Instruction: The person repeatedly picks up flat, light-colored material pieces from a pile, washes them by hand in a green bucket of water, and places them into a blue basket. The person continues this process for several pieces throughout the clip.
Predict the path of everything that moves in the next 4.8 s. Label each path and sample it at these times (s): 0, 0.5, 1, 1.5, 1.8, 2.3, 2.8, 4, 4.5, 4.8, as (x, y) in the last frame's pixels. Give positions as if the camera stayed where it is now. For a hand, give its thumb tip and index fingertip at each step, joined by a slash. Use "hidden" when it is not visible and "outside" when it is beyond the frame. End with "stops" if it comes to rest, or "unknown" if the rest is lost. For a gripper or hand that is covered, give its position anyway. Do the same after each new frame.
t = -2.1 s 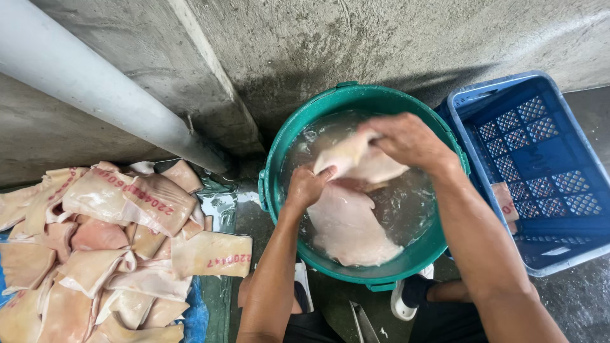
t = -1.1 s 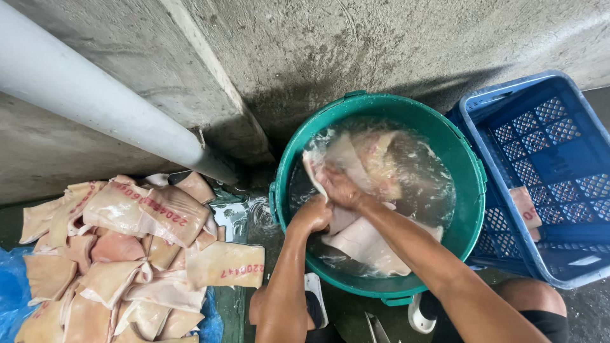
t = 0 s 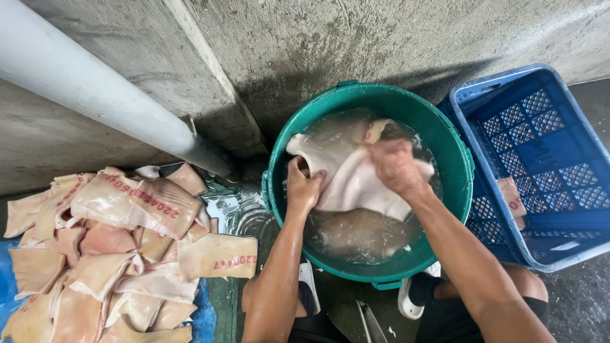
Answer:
pinkish pork skin slab with red stamp: (351, 178) (356, 178) (366, 173) (340, 173) (352, 162) (278, 154) (293, 179) (309, 183) (300, 182) (299, 182)
yellowish pork skin slab with red stamp: hidden hidden hidden hidden hidden hidden (355, 164) (378, 139) (374, 164) (366, 176)
left hand: (325, 171)/(301, 154) (318, 184)/(313, 164) (328, 186)/(324, 169) (311, 157)/(305, 157) (319, 166)/(353, 164) (230, 183)/(215, 171) (248, 192)/(241, 187) (285, 184)/(266, 161) (285, 180)/(259, 163) (274, 173)/(252, 163)
right hand: (375, 160)/(372, 153) (359, 175)/(359, 155) (345, 221)/(341, 192) (369, 160)/(357, 140) (373, 137)/(358, 130) (314, 131)/(291, 117) (280, 145)/(288, 131) (406, 144)/(408, 133) (394, 153)/(382, 137) (401, 164)/(418, 143)

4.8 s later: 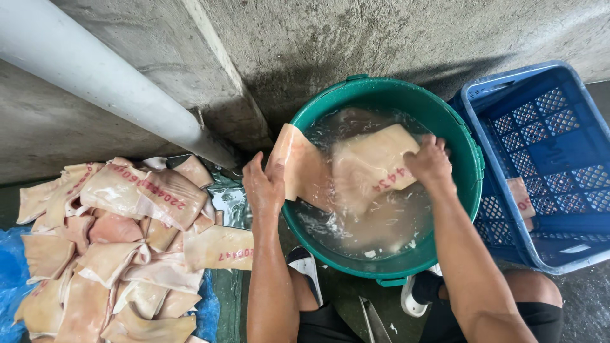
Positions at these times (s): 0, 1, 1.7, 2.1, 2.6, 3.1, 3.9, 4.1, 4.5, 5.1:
pinkish pork skin slab with red stamp: (305, 171) (287, 153) (315, 170) (317, 170) (280, 171) (271, 186) (285, 185) stops
yellowish pork skin slab with red stamp: (374, 167) (384, 159) (384, 159) (368, 149) (390, 153) (390, 153) (384, 144) (350, 154) (342, 155) (354, 159)
left hand: (281, 161)/(259, 151) (282, 167)/(269, 159) (298, 181)/(276, 151) (284, 174)/(268, 158) (310, 190)/(304, 185) (323, 192)/(318, 182) (359, 149)/(366, 152) (354, 157)/(356, 163) (340, 165)/(345, 166) (348, 144)/(354, 146)
right hand: (409, 156)/(427, 135) (285, 157)/(290, 151) (347, 172)/(359, 167) (353, 163)/(360, 130) (328, 163)/(328, 142) (332, 169)/(334, 147) (391, 135)/(386, 142) (360, 144)/(365, 126) (364, 143)/(364, 130) (376, 160)/(381, 154)

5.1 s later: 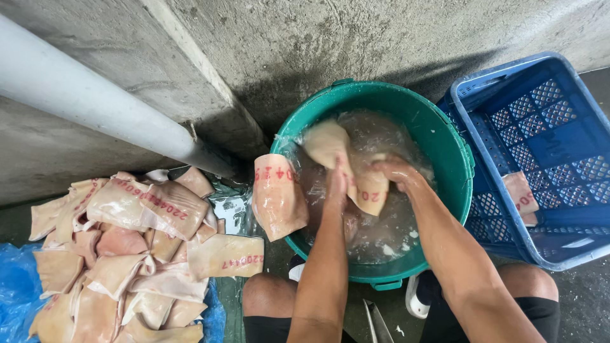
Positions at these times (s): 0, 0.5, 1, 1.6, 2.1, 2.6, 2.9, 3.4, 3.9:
yellowish pork skin slab with red stamp: (348, 167) (354, 159) (365, 153) (359, 155) (375, 171) (362, 194) (366, 195) (349, 182) (360, 146)
left hand: (340, 153)/(347, 155) (363, 159)/(371, 156) (344, 161)/(356, 137) (357, 186)/(344, 152) (336, 150)/(370, 156) (358, 191)/(359, 183) (358, 185)/(338, 164) (336, 156)/(348, 154) (349, 137)/(351, 139)
right hand: (370, 167)/(376, 161) (367, 153)/(374, 130) (388, 154)/(382, 146) (358, 155)/(377, 133) (392, 136)/(378, 145) (347, 181)/(339, 170) (366, 159)/(376, 146) (356, 164)/(355, 154) (381, 145)/(393, 135)

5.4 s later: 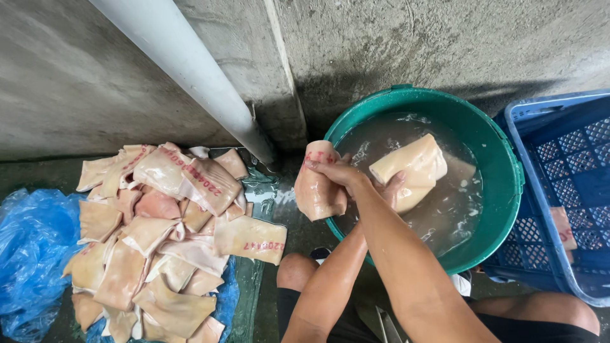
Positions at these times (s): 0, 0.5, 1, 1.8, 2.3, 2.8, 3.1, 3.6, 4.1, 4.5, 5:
pinkish pork skin slab with red stamp: (317, 184) (320, 185) (347, 158) (419, 207) (419, 192) (516, 192) outside outside (573, 206) (525, 211) (517, 218)
yellowish pork skin slab with red stamp: (412, 170) (432, 179) (417, 161) (405, 148) (414, 159) (526, 151) outside outside outside (558, 182) (528, 175)
left hand: (403, 178)/(399, 170) (425, 187)/(424, 177) (391, 169)/(391, 166) (394, 162)/(396, 153) (402, 173)/(408, 160) (474, 212)/(479, 173) (587, 187)/(595, 158) outside (549, 197)/(556, 190) (512, 190)/(506, 184) (509, 191)/(504, 186)
right hand: (310, 158)/(336, 166) (316, 171)/(318, 183) (346, 145)/(354, 115) (437, 193)/(434, 185) (464, 195)/(454, 174) outside/(603, 165) outside outside outside (573, 194)/(581, 193) (565, 208)/(570, 200)

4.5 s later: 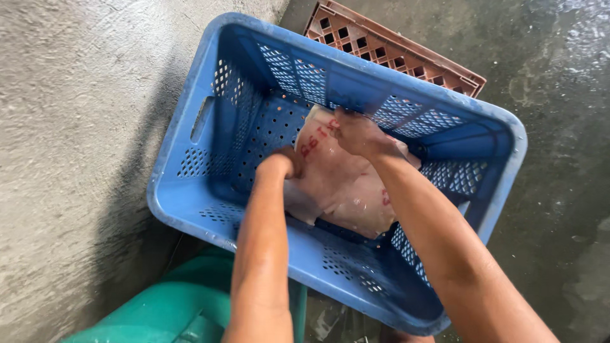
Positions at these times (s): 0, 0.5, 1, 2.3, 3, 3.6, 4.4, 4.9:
pinkish pork skin slab with red stamp: (332, 167) (338, 169) (340, 167) (318, 248) stops
yellowish pork skin slab with red stamp: (313, 122) (293, 138) (278, 147) hidden hidden hidden hidden hidden
left hand: (298, 172)/(292, 162) (300, 169)/(296, 160) (330, 171)/(307, 131) outside outside outside outside outside
right hand: (331, 132)/(337, 115) (348, 134)/(344, 116) (348, 148)/(355, 123) outside outside outside outside outside

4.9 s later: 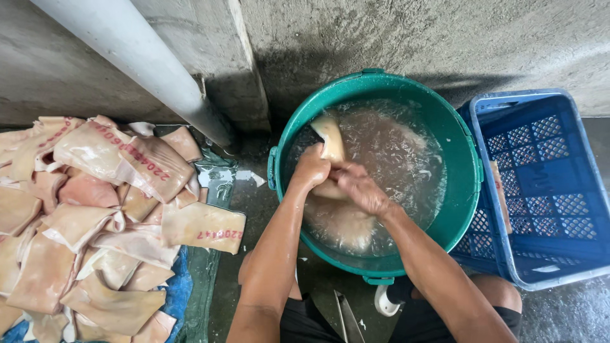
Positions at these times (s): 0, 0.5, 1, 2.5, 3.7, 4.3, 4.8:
plain pale pork skin slab: (331, 164) (347, 191) (383, 172) (356, 193) (358, 178) (351, 189) (355, 193)
left hand: (325, 156)/(323, 141) (343, 207)/(347, 199) (370, 167)/(341, 146) (348, 188)/(341, 174) (339, 151)/(333, 153) (333, 162)/(329, 165) (335, 150)/(343, 165)
right hand: (340, 186)/(334, 170) (347, 165)/(348, 147) (397, 160)/(392, 143) (346, 175)/(339, 156) (350, 164)/(364, 147) (337, 177)/(341, 160) (338, 168)/(335, 153)

